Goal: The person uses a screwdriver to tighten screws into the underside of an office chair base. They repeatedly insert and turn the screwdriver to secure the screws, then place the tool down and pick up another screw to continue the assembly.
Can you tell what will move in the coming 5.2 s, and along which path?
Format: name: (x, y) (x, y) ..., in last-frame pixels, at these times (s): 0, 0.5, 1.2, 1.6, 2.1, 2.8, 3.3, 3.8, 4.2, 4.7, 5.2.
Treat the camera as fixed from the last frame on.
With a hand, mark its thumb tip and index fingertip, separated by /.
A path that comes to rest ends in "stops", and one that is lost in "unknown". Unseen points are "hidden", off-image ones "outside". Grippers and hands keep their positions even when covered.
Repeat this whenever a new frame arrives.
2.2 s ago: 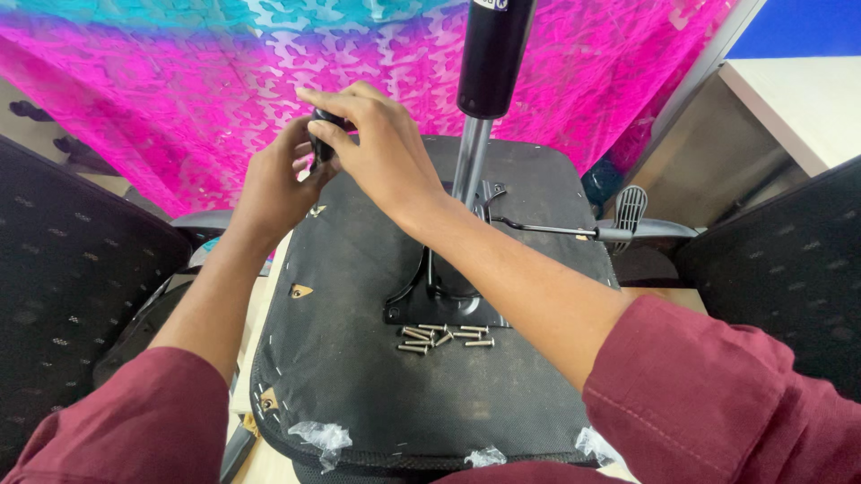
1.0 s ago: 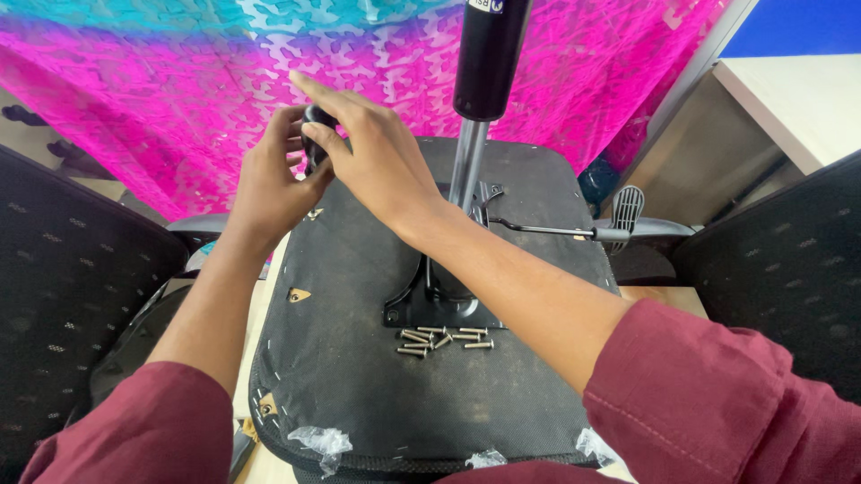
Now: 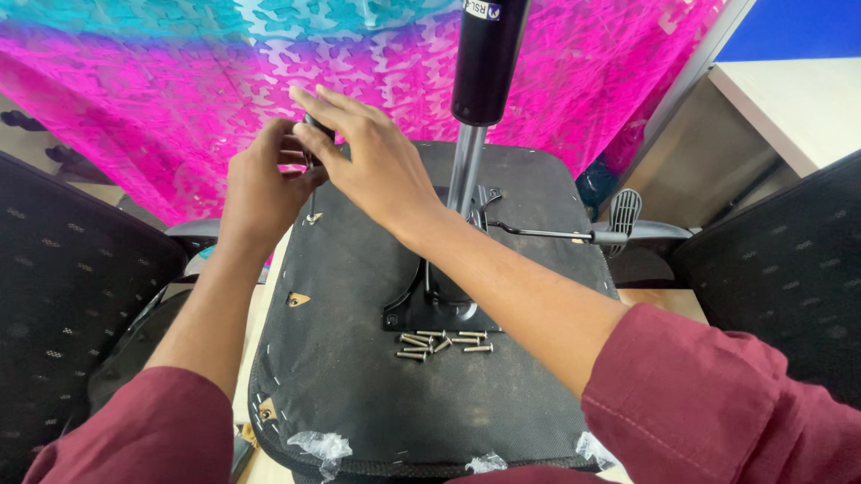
right hand: (291, 125)/(285, 73) (326, 148)/(317, 115) (299, 140)/(295, 100) (310, 145)/(305, 110) (305, 140)/(298, 112) (307, 148)/(296, 115) (317, 156)/(313, 120) (309, 139)/(300, 101) (309, 141)/(298, 85) (300, 116)/(283, 66) (298, 115)/(284, 59)

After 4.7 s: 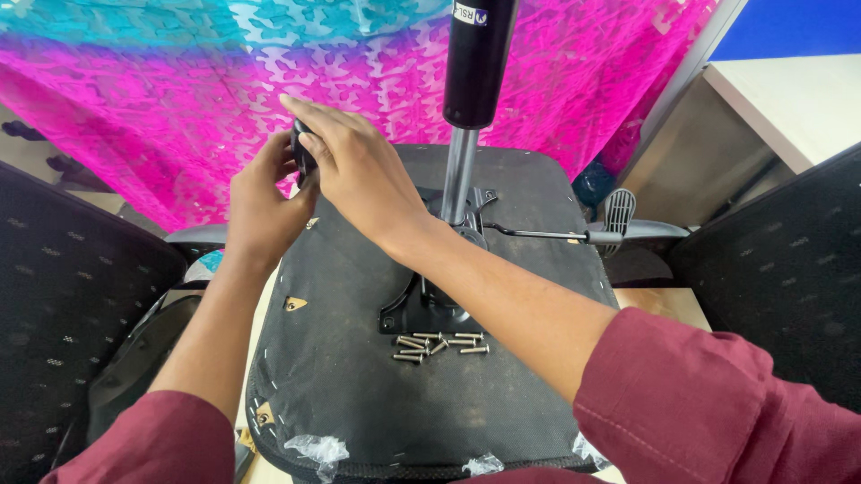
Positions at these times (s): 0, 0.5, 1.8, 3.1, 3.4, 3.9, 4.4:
right hand: (288, 126)/(271, 78) (286, 126)/(270, 72) (298, 150)/(291, 105) (276, 122)/(261, 54) (299, 146)/(287, 100) (285, 127)/(276, 69) (279, 125)/(273, 61)

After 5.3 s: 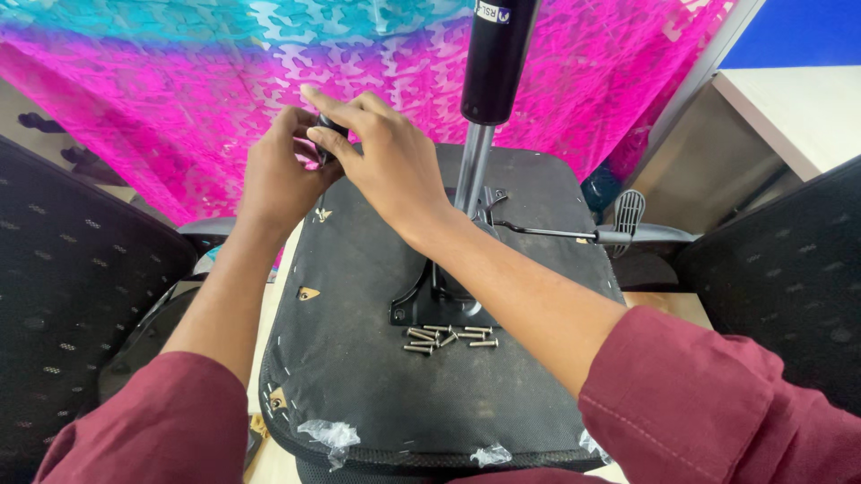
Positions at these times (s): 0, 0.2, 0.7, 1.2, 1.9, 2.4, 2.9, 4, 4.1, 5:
left hand: (342, 164)/(316, 128) (342, 161)/(331, 122) (339, 163)/(324, 124) (344, 162)/(311, 132) (343, 163)/(321, 124) (340, 164)/(317, 127) (347, 158)/(318, 116) (339, 158)/(308, 119) (342, 152)/(315, 110) (349, 160)/(325, 115)
right hand: (331, 151)/(325, 106) (319, 116)/(312, 40) (315, 123)/(321, 54) (326, 140)/(326, 99) (317, 109)/(321, 53) (329, 139)/(331, 82) (331, 129)/(327, 77) (324, 134)/(322, 83) (321, 130)/(315, 81) (322, 119)/(313, 50)

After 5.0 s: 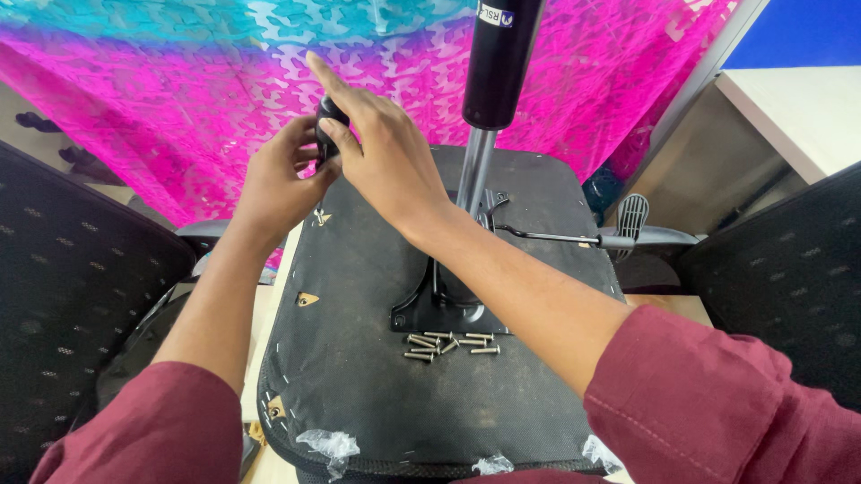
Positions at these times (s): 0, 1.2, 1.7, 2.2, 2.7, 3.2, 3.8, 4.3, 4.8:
right hand: (318, 120)/(309, 50) (324, 115)/(315, 67) (321, 108)/(315, 40) (327, 109)/(324, 50) (321, 127)/(321, 74) (327, 130)/(318, 81) (314, 111)/(314, 45) (329, 130)/(329, 85) (329, 125)/(320, 68)

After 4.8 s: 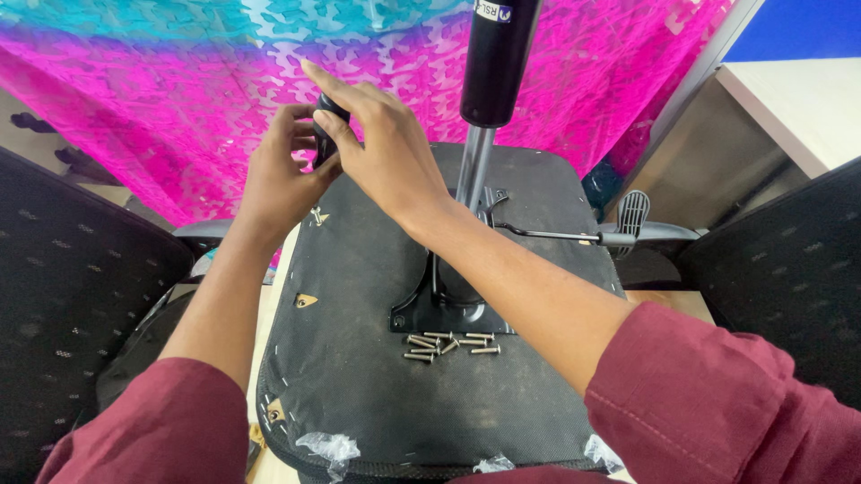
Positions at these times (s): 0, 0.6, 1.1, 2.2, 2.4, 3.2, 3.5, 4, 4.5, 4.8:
black-handled screwdriver: (327, 138) (327, 137) (324, 134) (323, 142) (339, 145) (409, 145) (478, 148) (582, 284) (574, 333) (576, 333)
silver screw: (318, 214) (318, 214) (318, 214) (318, 214) (318, 214) (309, 195) (365, 235) (408, 329) (393, 320) (393, 320)
left hand: (343, 160)/(314, 119) (344, 157)/(323, 124) (335, 156)/(310, 122) (343, 167)/(312, 130) (336, 206)/(311, 165) (324, 196)/(308, 200) (371, 245)/(360, 236) (401, 333)/(403, 320) (485, 356)/(482, 338) (499, 361)/(488, 347)
right hand: (323, 122)/(313, 64) (306, 116)/(303, 55) (316, 128)/(316, 71) (313, 126)/(305, 76) (331, 116)/(331, 75) (425, 113)/(431, 71) (535, 86)/(536, 47) (655, 216)/(623, 209) (626, 278)/(621, 278) (620, 273)/(622, 277)

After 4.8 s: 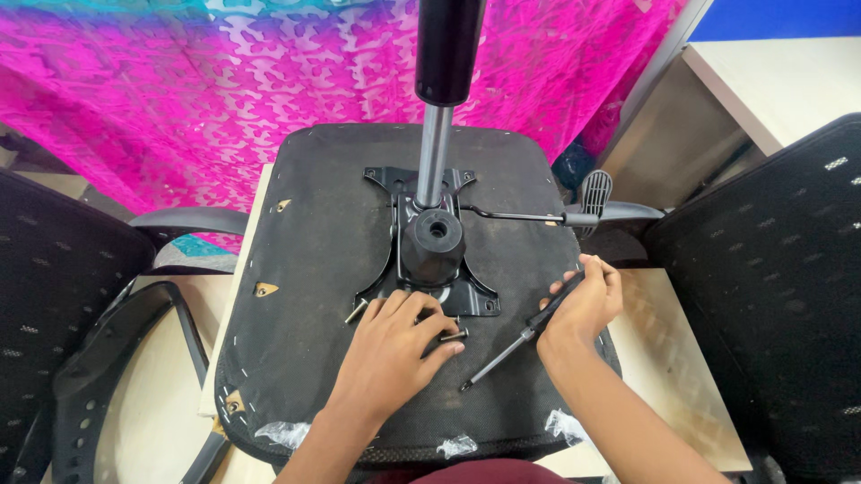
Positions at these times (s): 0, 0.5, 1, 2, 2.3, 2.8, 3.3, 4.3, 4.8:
black-handled screwdriver: (542, 319) (541, 316) (543, 314) (588, 249) (566, 239) (545, 234) (538, 224) (532, 237) (532, 232)
silver screw: (455, 336) (457, 335) (482, 307) (490, 304) stops
left hand: (461, 351)/(451, 336) (461, 340)/(448, 333) (491, 315)/(486, 302) (495, 304)/(491, 294) stops
right hand: (584, 257)/(586, 261) (581, 259)/(580, 253) (584, 255)/(577, 251) (649, 176)/(643, 170) (612, 164)/(610, 154) (580, 170)/(571, 151) (565, 177)/(561, 143) (548, 180)/(555, 158) (561, 177)/(562, 147)

